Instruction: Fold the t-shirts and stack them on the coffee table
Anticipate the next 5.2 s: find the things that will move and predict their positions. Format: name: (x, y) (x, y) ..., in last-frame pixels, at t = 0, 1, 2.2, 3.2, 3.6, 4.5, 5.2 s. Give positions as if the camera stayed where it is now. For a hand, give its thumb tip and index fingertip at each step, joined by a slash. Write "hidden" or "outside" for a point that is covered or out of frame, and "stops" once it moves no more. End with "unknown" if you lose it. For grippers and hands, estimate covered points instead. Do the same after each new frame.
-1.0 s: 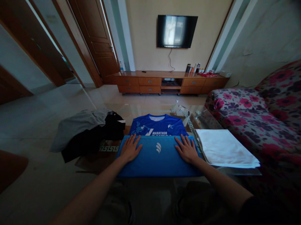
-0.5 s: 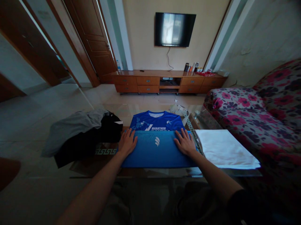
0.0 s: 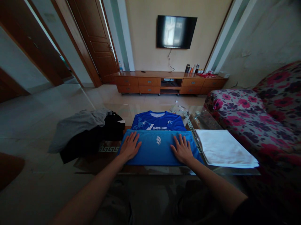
left hand: (140, 142)/(139, 135) (152, 155)/(150, 142) (133, 152)/(130, 142) (136, 139)/(132, 131) (135, 138)/(131, 131) (134, 120)/(133, 116) (137, 119)/(140, 116)
right hand: (172, 145)/(176, 136) (161, 153)/(164, 143) (182, 151)/(184, 140) (182, 140)/(186, 132) (182, 139)/(187, 132) (179, 120)/(180, 117) (177, 120)/(175, 114)

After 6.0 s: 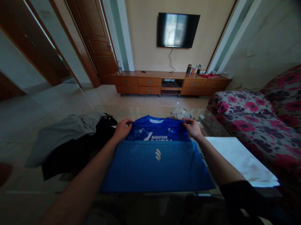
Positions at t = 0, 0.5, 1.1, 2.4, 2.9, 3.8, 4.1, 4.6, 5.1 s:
blue marathon t-shirt: (158, 154) (158, 169) (159, 171) (159, 166) stops
left hand: (132, 125)/(134, 123) (118, 168)/(122, 165) (134, 179)/(140, 177) (124, 146)/(122, 149) (124, 144)/(123, 148) (149, 150)/(148, 140) (155, 152)/(155, 141) (140, 149)/(137, 140) (145, 153)/(146, 143)
right hand: (184, 123)/(183, 120) (198, 167)/(192, 158) (188, 181)/(181, 178) (194, 150)/(197, 153) (193, 142)/(194, 145) (164, 148)/(168, 138) (153, 149)/(157, 139) (174, 148)/(180, 139) (174, 149)/(178, 139)

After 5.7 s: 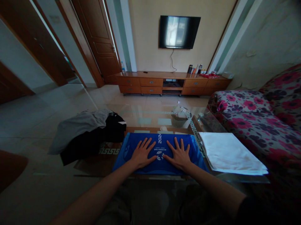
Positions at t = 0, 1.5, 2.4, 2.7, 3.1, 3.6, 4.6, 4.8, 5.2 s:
blue marathon t-shirt: (160, 154) (160, 151) (160, 151) (160, 151) (165, 153) (176, 151) (170, 147) (171, 149) (174, 147)
left hand: (156, 157)/(156, 143) (145, 156)/(144, 142) (130, 146)/(127, 139) (131, 148)/(125, 146) (135, 143)/(134, 142) (168, 159)/(166, 157) (152, 139)/(155, 137) (161, 143)/(162, 141) (178, 151)/(178, 150)
right hand: (164, 156)/(168, 141) (174, 158)/(174, 145) (183, 150)/(188, 140) (178, 144)/(183, 137) (154, 144)/(154, 141) (155, 139)/(156, 139) (168, 133)/(167, 132) unknown

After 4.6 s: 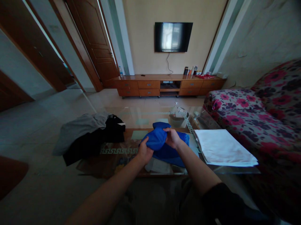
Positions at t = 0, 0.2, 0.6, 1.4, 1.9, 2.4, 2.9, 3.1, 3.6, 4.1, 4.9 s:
blue marathon t-shirt: (166, 143) (167, 145) (170, 144) (172, 146) (174, 147) (172, 146) (171, 146) (171, 147) (171, 146) (169, 146) (168, 152)
left hand: (149, 137)/(152, 135) (158, 140)/(159, 138) (173, 147)/(173, 146) (188, 160)/(191, 166) (158, 143)/(156, 142) (156, 143)/(155, 144) (155, 143)/(153, 145) (155, 148)/(151, 150) (153, 151)/(147, 154) (147, 154)/(144, 156) (151, 150)/(146, 154)

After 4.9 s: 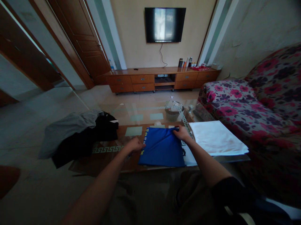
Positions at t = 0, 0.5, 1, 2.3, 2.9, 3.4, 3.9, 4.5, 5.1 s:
blue marathon t-shirt: (162, 147) (162, 148) (161, 148) (161, 148) (160, 152) (159, 117) (160, 139) (161, 143) (161, 143)
left hand: (145, 146)/(140, 150) (144, 141)/(142, 145) (144, 132)/(143, 135) (156, 134)/(154, 127) (148, 138)/(149, 136) (141, 124)/(143, 122) (143, 157)/(147, 156) (159, 148)/(159, 139) (161, 155)/(161, 141)
right hand: (175, 131)/(176, 128) (173, 131)/(175, 128) (173, 129)/(173, 129) (166, 134)/(168, 127) (172, 136)/(172, 135) (177, 124)/(174, 119) (181, 153)/(174, 149) (166, 145)/(165, 137) (163, 153)/(164, 139)

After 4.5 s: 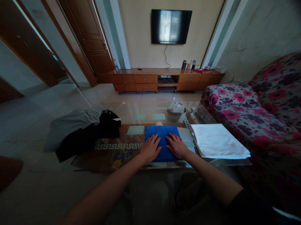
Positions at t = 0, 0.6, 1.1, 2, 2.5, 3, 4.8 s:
blue marathon t-shirt: (162, 142) (162, 143) (162, 146) (163, 143) (162, 144) (162, 144) (203, 124)
left hand: (160, 147)/(161, 139) (163, 155)/(162, 141) (159, 140)/(157, 129) (168, 159)/(171, 146) (173, 168)/(180, 161) (177, 214)/(175, 208) (177, 184)/(177, 183)
right hand: (168, 145)/(166, 137) (165, 152)/(166, 139) (159, 137)/(161, 130) (176, 143)/(181, 141) unknown

